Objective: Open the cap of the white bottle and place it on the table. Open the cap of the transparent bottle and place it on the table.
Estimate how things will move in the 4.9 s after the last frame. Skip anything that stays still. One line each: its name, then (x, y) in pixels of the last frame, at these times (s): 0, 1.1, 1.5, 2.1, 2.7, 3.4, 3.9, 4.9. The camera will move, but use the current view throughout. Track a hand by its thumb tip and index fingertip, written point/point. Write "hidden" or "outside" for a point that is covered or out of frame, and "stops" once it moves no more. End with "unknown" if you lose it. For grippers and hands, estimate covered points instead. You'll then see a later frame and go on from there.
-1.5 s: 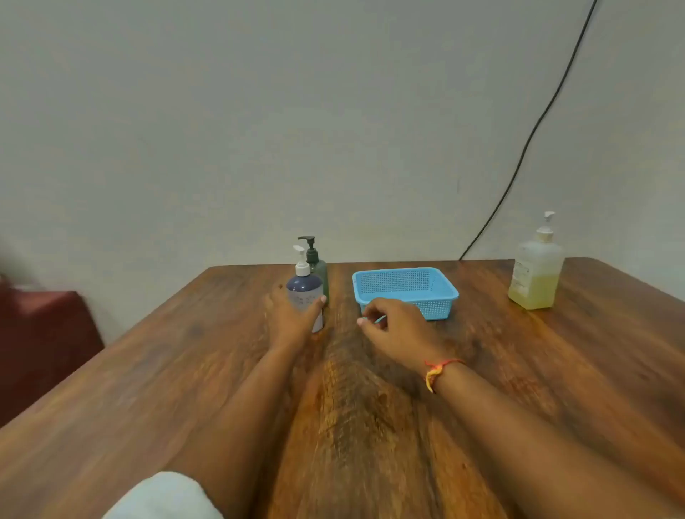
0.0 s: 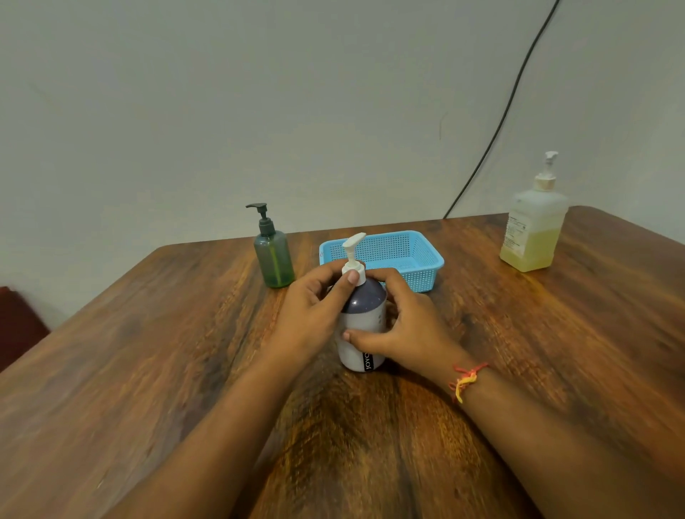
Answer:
white pump cap with straight tube: (354, 272) (354, 270) (357, 259) (253, 196) (279, 302) (263, 304) stops
translucent rectangular bottle: (534, 229) (534, 229) (534, 229) (534, 229) (534, 229) (534, 229) (536, 226) (483, 273)
white pump cap with curved tube: (545, 182) (545, 182) (545, 182) (545, 182) (545, 182) (545, 182) (546, 182) (492, 216)
left hand: (354, 274)/(365, 265) (372, 277)/(358, 263) (358, 272)/(348, 253) (261, 204)/(256, 195) (278, 307)/(276, 298) (329, 287)/(315, 260) (348, 309)/(329, 267) (346, 303)/(328, 264)
right hand: (342, 333)/(359, 272) (342, 334)/(364, 278) (340, 331)/(365, 274) (337, 336)/(359, 275) (341, 333)/(362, 268) (403, 266)/(427, 246) (499, 258)/(560, 252) (461, 294)/(502, 251)

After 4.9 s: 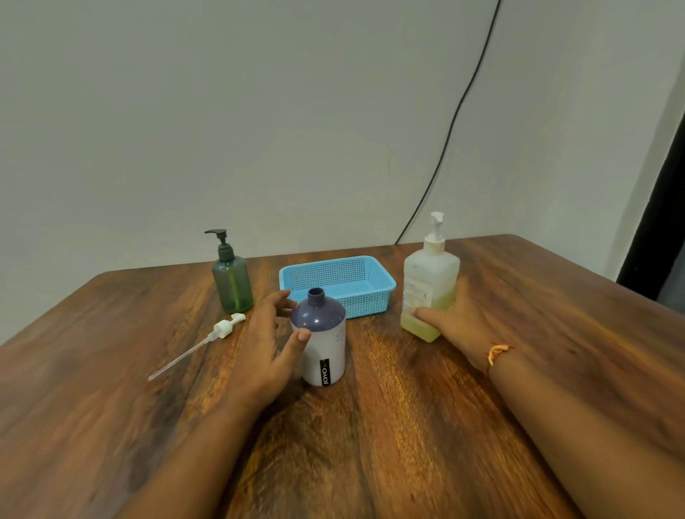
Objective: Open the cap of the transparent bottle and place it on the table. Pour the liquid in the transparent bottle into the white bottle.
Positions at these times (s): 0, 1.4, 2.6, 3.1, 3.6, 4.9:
translucent rectangular bottle: (429, 294) (393, 354) (407, 355) (407, 354) (407, 353) (384, 338)
white pump cap with curved tube: (435, 244) (386, 286) (401, 288) (395, 242) (291, 188) (267, 346)
left hand: (309, 325)/(290, 289) (379, 298)/(366, 274) (395, 299)/(372, 283) (388, 242)/(363, 237) (281, 182)/(282, 189) (265, 301)/(266, 303)
right hand: (412, 314)/(444, 274) (366, 366)/(380, 299) (370, 362)/(380, 292) (371, 365)/(380, 294) (371, 364)/(383, 296) (366, 344)/(385, 282)

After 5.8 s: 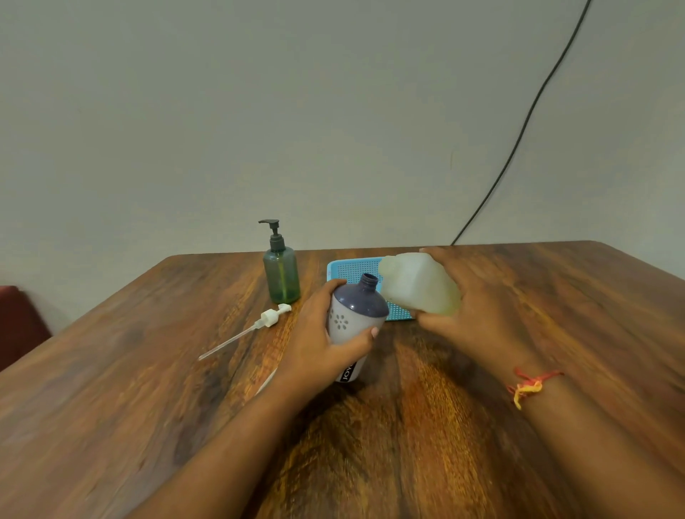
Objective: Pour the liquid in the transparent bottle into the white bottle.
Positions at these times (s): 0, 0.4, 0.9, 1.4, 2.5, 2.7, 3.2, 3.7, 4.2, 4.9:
white bottle with purple top: (353, 330) (361, 333) (363, 335) (365, 338) stops
translucent rectangular bottle: (424, 286) (427, 286) (436, 280) (444, 277) (449, 273) (449, 273) (450, 272) stops
left hand: (377, 333)/(347, 278) (380, 338)/(353, 279) (382, 341)/(360, 283) (381, 341)/(361, 287) stops
right hand: (417, 315)/(424, 251) (427, 315)/(426, 250) (439, 308)/(429, 246) (442, 301)/(431, 243) (446, 299)/(432, 239) (445, 299)/(432, 239) (448, 298)/(432, 240) stops

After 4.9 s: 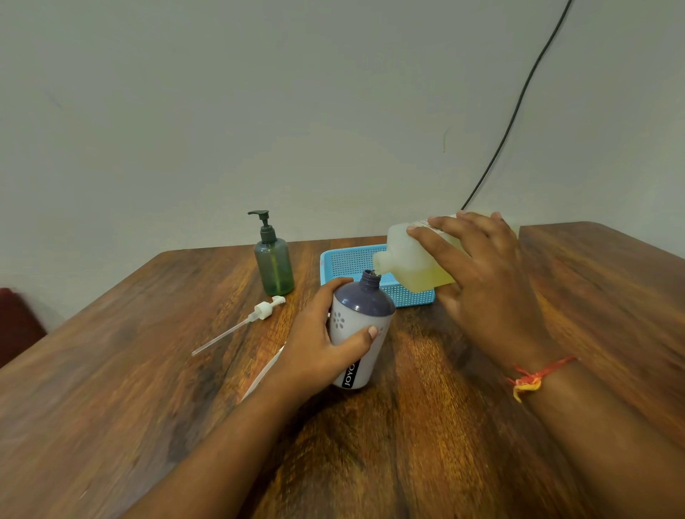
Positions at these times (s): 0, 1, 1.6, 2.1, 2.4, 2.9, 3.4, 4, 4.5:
translucent rectangular bottle: (442, 251) (444, 251) (444, 250) (445, 250) (445, 249) (445, 249) (425, 272) (444, 297) (446, 290)
left hand: (375, 330)/(355, 280) (376, 332)/(357, 280) (376, 332)/(358, 281) (376, 332)/(358, 281) (374, 332)/(359, 283) (376, 334)/(360, 285) (379, 328)/(361, 282) (388, 334)/(358, 282) (338, 282)/(336, 273)
right hand: (443, 279)/(421, 223) (445, 277)/(421, 223) (447, 277)/(421, 223) (448, 278)/(420, 224) (446, 277)/(419, 225) (444, 278)/(420, 225) (421, 300)/(425, 235) (426, 297)/(467, 255) (442, 258)/(487, 233)

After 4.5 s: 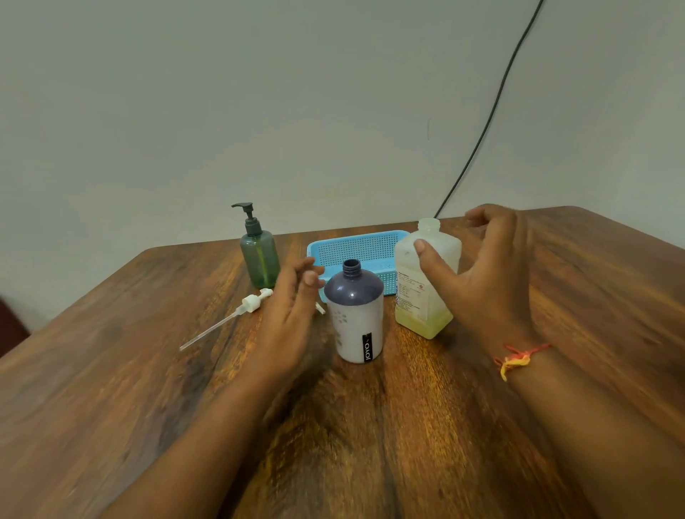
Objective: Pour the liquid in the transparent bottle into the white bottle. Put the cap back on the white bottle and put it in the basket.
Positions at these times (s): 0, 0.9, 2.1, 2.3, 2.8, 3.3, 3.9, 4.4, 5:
white pump cap with straight tube: (249, 305) (250, 304) (286, 182) (319, 200) (350, 244) (354, 258) stops
left hand: (322, 270)/(320, 262) (242, 316)/(241, 304) (305, 203)/(301, 197) (335, 226)/(327, 221) (351, 270)/(351, 254) (351, 266)/(345, 251) (358, 262)/(367, 256) (360, 262)/(351, 236) (368, 270)/(345, 256)
right hand: (422, 243)/(467, 217) (342, 316)/(365, 264) stops

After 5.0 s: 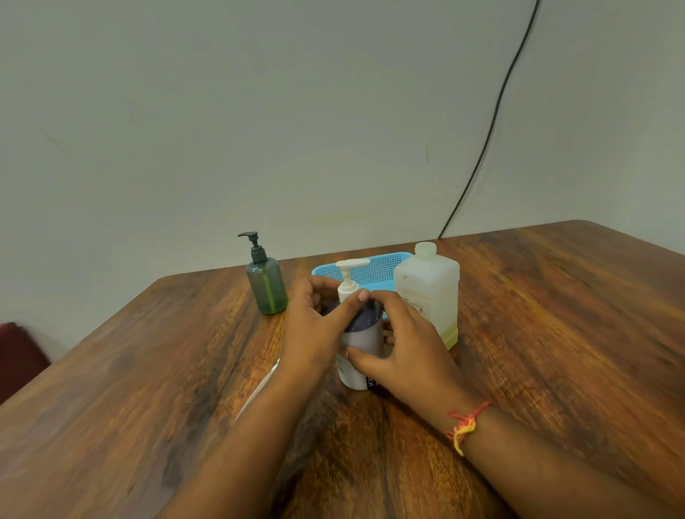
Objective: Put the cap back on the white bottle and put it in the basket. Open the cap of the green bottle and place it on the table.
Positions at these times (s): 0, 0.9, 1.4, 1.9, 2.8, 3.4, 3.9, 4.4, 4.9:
white bottle with purple top: (361, 341) (356, 338) (330, 247) (354, 272) (342, 277) stops
white pump cap with straight tube: (349, 290) (345, 288) (303, 199) (341, 241) stops
green pump bottle: (267, 285) (267, 285) (267, 285) (267, 285) (267, 282) (273, 270) (369, 343) (364, 352) (356, 356)
dark green pump cap: (258, 251) (258, 251) (258, 251) (258, 251) (257, 251) (248, 226) (362, 288) (354, 298) (339, 306)
left hand: (366, 296)/(345, 283) (344, 289)/(348, 277) (303, 199)/(307, 200) (342, 237)/(341, 244) (284, 291)/(251, 290) (288, 281)/(268, 272) (365, 362)/(367, 329) (350, 307)/(362, 297) (370, 316)/(354, 293)
right hand: (343, 345)/(361, 292) (344, 348)/(369, 289) (342, 356)/(355, 323) (343, 356)/(353, 330) (339, 361)/(344, 332) (342, 355)/(349, 319) (353, 325)/(363, 289) (343, 348)/(357, 298) (339, 357)/(358, 312)

